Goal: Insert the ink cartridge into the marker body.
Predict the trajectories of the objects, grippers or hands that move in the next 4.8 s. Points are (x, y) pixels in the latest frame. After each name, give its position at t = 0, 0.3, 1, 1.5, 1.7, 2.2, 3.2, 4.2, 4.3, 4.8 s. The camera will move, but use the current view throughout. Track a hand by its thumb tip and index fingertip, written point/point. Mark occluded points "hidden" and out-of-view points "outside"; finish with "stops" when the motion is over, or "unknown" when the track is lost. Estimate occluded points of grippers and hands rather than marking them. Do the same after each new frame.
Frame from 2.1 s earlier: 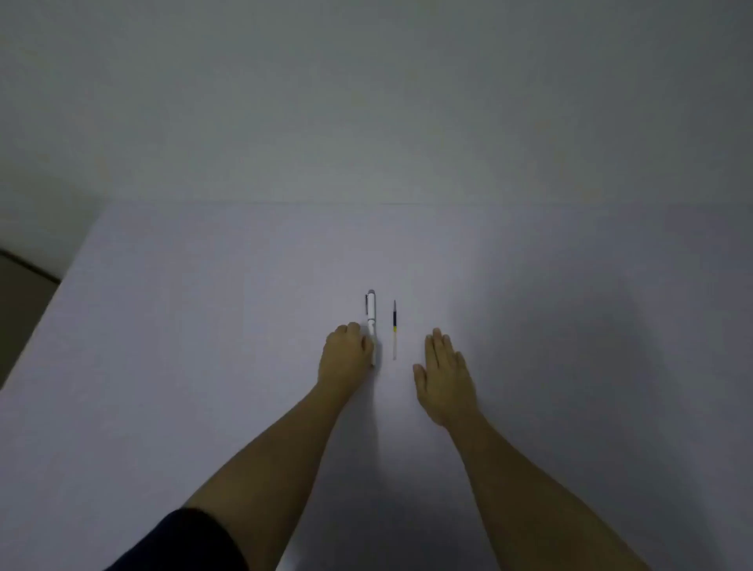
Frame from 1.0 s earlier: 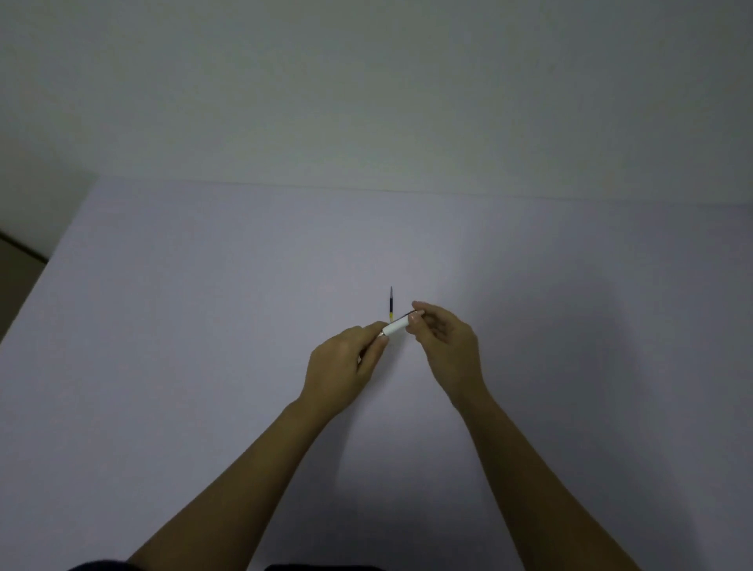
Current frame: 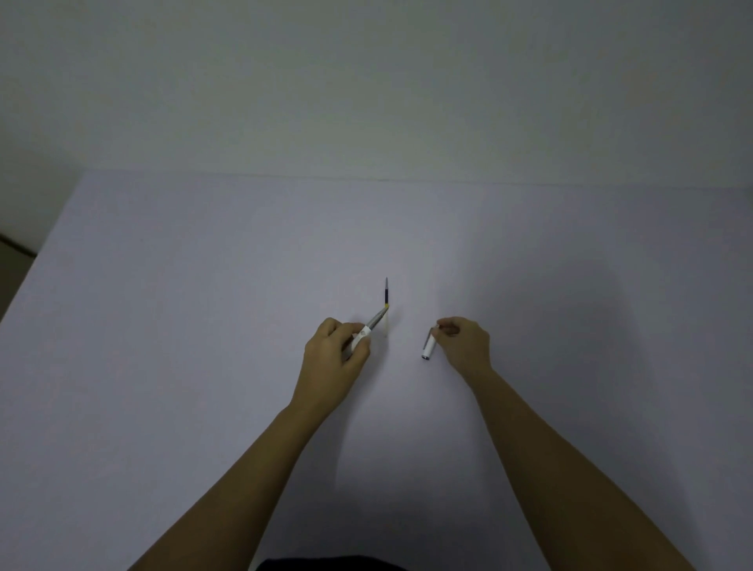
white marker body: (355, 340) (356, 337) (375, 342) (382, 346) (385, 351) (387, 355) (385, 354) stops
silver marker tip section: (376, 318) (376, 314) (409, 334) (424, 336) (429, 344) (432, 349) (429, 344) (440, 336) (436, 334) (432, 336)
left hand: (364, 335)/(367, 330) (365, 331)/(368, 325) (376, 348)/(381, 331) (378, 353)/(378, 345) (386, 364)/(377, 353) (383, 364)/(382, 351) (384, 359)/(388, 354) (381, 356)/(387, 348) stops
right hand: (436, 329)/(441, 324) (441, 327)/(448, 321) (407, 326)/(409, 338) (411, 345)/(404, 320) (413, 347)/(407, 345) (419, 353)/(421, 352) (421, 329)/(426, 343) (417, 344)/(424, 329) (417, 331)/(420, 325) (422, 332)/(429, 330)

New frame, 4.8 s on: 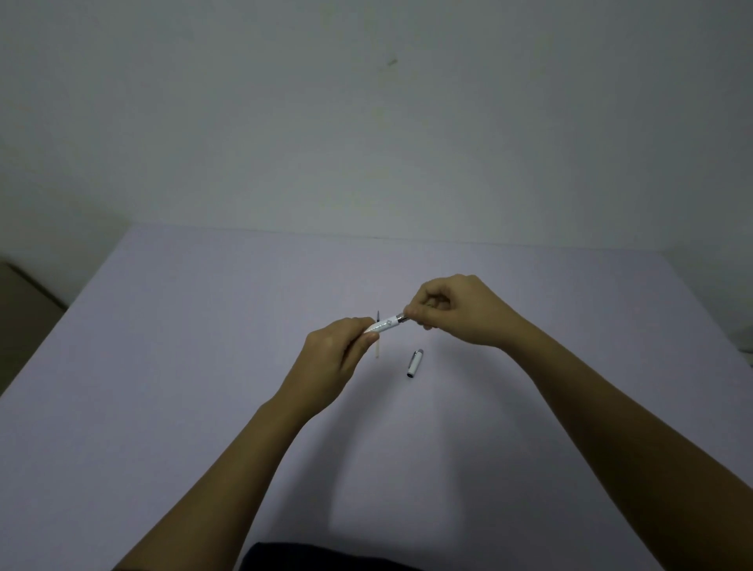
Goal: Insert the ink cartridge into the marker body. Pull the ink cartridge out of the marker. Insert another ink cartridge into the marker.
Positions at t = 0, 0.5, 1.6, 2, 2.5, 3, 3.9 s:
white marker body: (375, 328) (385, 345) (371, 331) (371, 329) (382, 329) (361, 332) (341, 304)
silver marker tip section: (409, 312) (418, 308) (431, 370) (423, 365) stops
white ink cartridge: hidden hidden (377, 294) (377, 294) (389, 299) (400, 283) (394, 330)
left hand: (371, 331)/(377, 327) (388, 348)/(389, 345) (378, 333)/(368, 353) (378, 332)/(369, 350) (390, 331)/(378, 349) (368, 334)/(354, 355) (347, 305)/(340, 323)
right hand: (403, 312)/(408, 313) (410, 320)/(413, 301) (428, 364)/(434, 366) (425, 360)/(431, 365) (388, 292)/(383, 290) (399, 260)/(403, 260) (391, 314)/(401, 319)

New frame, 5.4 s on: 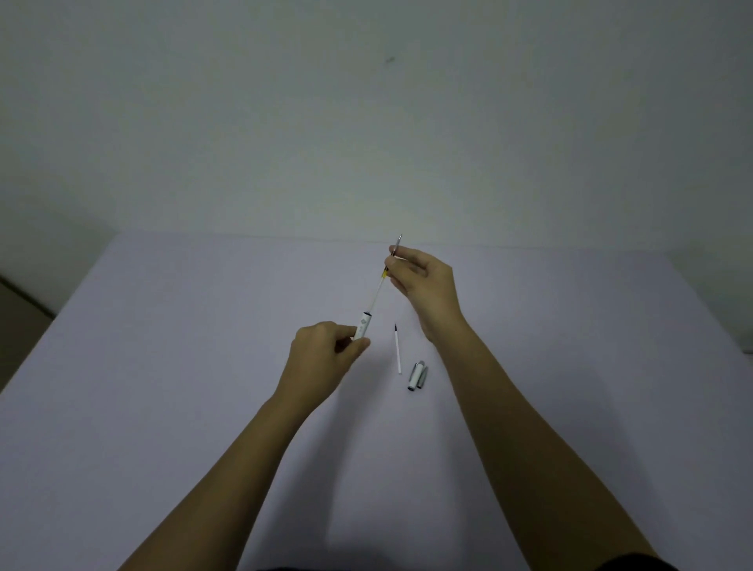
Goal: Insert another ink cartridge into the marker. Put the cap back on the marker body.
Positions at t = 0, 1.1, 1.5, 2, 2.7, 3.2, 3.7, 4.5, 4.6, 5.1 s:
white marker body: (361, 331) (373, 309) (370, 307) (374, 316) (375, 323) (381, 341) (381, 339) (377, 329) (380, 327) (378, 318)
silver marker tip section: (424, 377) (424, 377) (424, 377) (424, 377) (433, 366) (428, 281) (430, 282) (421, 290) (418, 296) (418, 311)
clear ink cartridge with black and yellow bands: (385, 274) (386, 286) (382, 282) (386, 292) (386, 298) (398, 316) (399, 316) (399, 312) (402, 313) hidden
left hand: (367, 335)/(354, 348) (376, 313)/(364, 335) (375, 311)/(366, 335) (377, 320)/(371, 338) (379, 328)/(375, 340) (386, 345)/(377, 352) (384, 347)/(378, 352) (379, 334)/(378, 333) (378, 331)/(382, 324) (370, 318)/(378, 325)
right hand: (389, 259)/(389, 248) (398, 272)/(390, 274) (440, 366)/(443, 358) (420, 382)/(431, 367) (432, 373)/(436, 362) (434, 275)/(441, 268) (432, 274)/(440, 266) (426, 282)/(428, 265) (423, 293)/(423, 279) (420, 315)/(414, 306)

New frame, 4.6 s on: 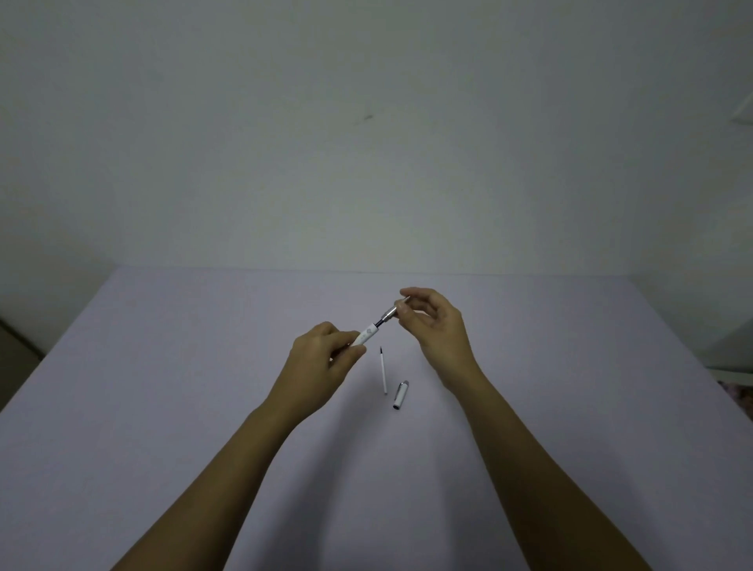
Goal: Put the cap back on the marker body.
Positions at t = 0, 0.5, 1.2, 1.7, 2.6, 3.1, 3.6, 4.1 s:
white marker body: (361, 339) (359, 330) stops
silver marker tip section: (393, 310) (393, 321) (385, 323) (388, 317) (386, 320) (388, 320) stops
left hand: (359, 342)/(364, 337) (352, 330)/(360, 337) (350, 329)/(350, 336) (350, 325)/(353, 330) (352, 327)/(358, 326) (356, 329)/(362, 327) (358, 333)/(363, 328) (357, 332)/(363, 321)
right hand: (398, 308)/(398, 295) (396, 326)/(389, 318) (388, 319)/(383, 311) (388, 318)/(387, 314) (387, 319)/(386, 314) (393, 314)/(393, 323) (388, 321)/(390, 322) (388, 323)/(389, 311)

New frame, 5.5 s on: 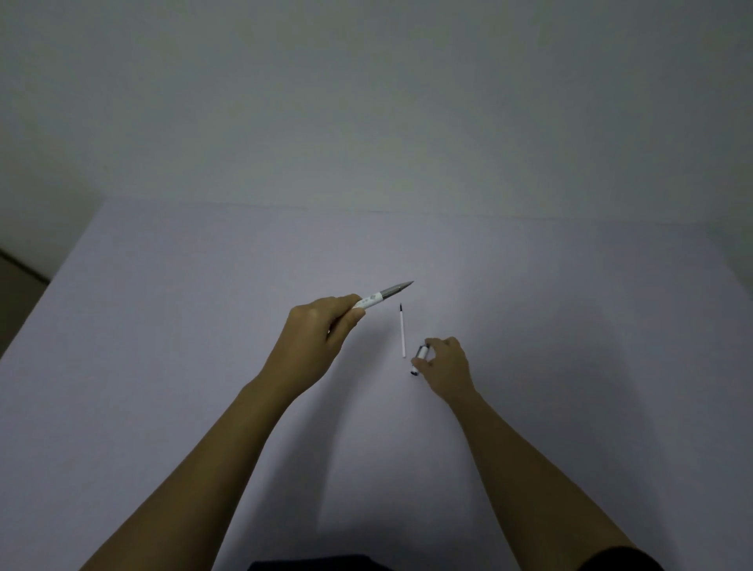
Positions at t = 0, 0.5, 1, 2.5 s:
white marker body: (362, 304) (359, 312) (359, 315) (367, 328)
white marker cap with clip: (420, 359) (432, 295) (432, 275) (369, 307)
left hand: (359, 306)/(359, 313) (354, 314)/(351, 329) (355, 316)/(348, 336) (367, 330)/(360, 342)
right hand: (415, 363)/(427, 347) (433, 290)/(447, 287) (432, 271)/(446, 264) (420, 346)/(429, 330)

